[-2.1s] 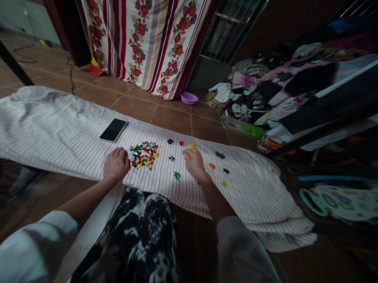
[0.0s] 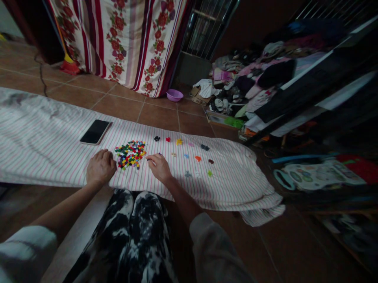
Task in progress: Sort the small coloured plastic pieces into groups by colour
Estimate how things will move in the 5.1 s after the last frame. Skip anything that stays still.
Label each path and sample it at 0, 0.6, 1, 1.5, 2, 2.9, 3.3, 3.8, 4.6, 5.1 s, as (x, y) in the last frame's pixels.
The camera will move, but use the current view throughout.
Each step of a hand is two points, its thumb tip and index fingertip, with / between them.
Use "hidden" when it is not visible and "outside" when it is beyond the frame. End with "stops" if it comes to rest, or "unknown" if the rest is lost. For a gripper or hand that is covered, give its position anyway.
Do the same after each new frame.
small dark grey plastic piece: (146, 158) (170, 155) (175, 157) (194, 163) (205, 162) (208, 149) hidden hidden hidden hidden
right hand: (150, 161)/(145, 159) (171, 159)/(168, 156) (177, 160)/(174, 156) (195, 165)/(193, 163) (206, 165)/(204, 162) (210, 151)/(208, 149) (210, 154)/(205, 151) (179, 154)/(174, 153) (138, 168)/(137, 168) (137, 169)/(135, 169)

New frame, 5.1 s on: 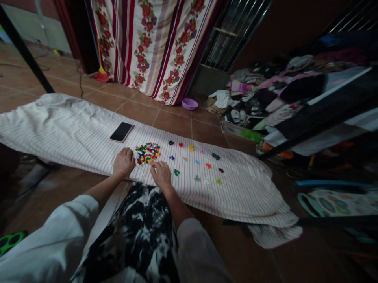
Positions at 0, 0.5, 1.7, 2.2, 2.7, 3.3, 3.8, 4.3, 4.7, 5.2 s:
small dark grey plastic piece: (151, 165) (154, 166) (182, 169) (208, 165) (220, 161) (219, 158) hidden hidden hidden hidden
left hand: (132, 157)/(134, 154) (136, 164)/(131, 154) (145, 177)/(139, 173) unknown
right hand: (153, 168)/(151, 167) (155, 170)/(152, 168) (184, 174)/(179, 171) (211, 169)/(207, 165) (223, 164)/(220, 162) (222, 160)/(219, 157) (215, 159)/(212, 156) (164, 163)/(160, 160) (154, 166)/(149, 162) (153, 169)/(148, 161)

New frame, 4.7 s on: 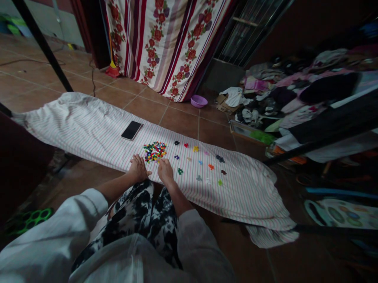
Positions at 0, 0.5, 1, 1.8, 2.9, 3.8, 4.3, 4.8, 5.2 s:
small dark grey plastic piece: hidden hidden hidden (147, 157) (153, 153) (186, 158) (203, 160) (220, 161) (222, 161)
right hand: (160, 164)/(156, 159) (159, 166)/(155, 159) (153, 165)/(149, 158) (148, 157)/(146, 158) (156, 156)/(154, 154) (187, 161)/(185, 158) unknown

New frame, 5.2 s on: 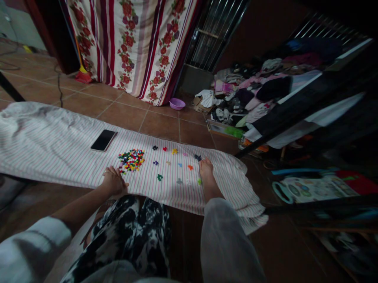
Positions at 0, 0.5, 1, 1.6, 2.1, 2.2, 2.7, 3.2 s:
right hand: (201, 160)/(203, 158) (197, 160)/(198, 159) (188, 160)/(190, 160) (154, 162)/(153, 160) (129, 164)/(125, 164) (128, 164)/(124, 164) (124, 163)/(123, 162) (125, 161)/(125, 162)

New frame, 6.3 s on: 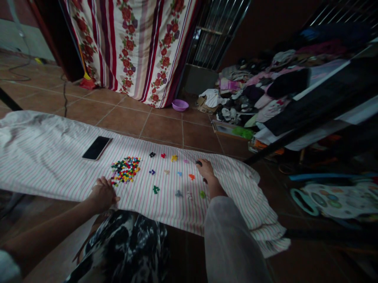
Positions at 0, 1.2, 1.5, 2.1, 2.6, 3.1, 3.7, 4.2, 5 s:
right hand: (198, 165)/(196, 161) (195, 162)/(193, 161) (197, 162)/(194, 161) (161, 163)/(157, 163) (122, 172)/(120, 172) stops

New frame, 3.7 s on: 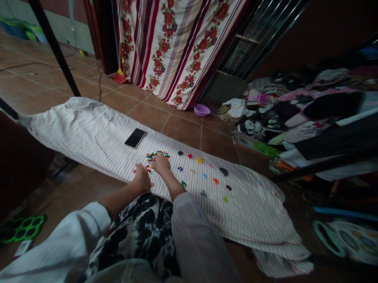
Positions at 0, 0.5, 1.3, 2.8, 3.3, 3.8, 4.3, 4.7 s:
small black plastic piece: hidden hidden (153, 160) (182, 154) (181, 154) hidden hidden hidden
right hand: (154, 161)/(153, 162) (154, 161)/(152, 162) (153, 163)/(151, 162) (184, 155)/(181, 153) (184, 155)/(181, 152) (170, 156)/(167, 154) (151, 162)/(148, 163) (150, 163)/(148, 163)

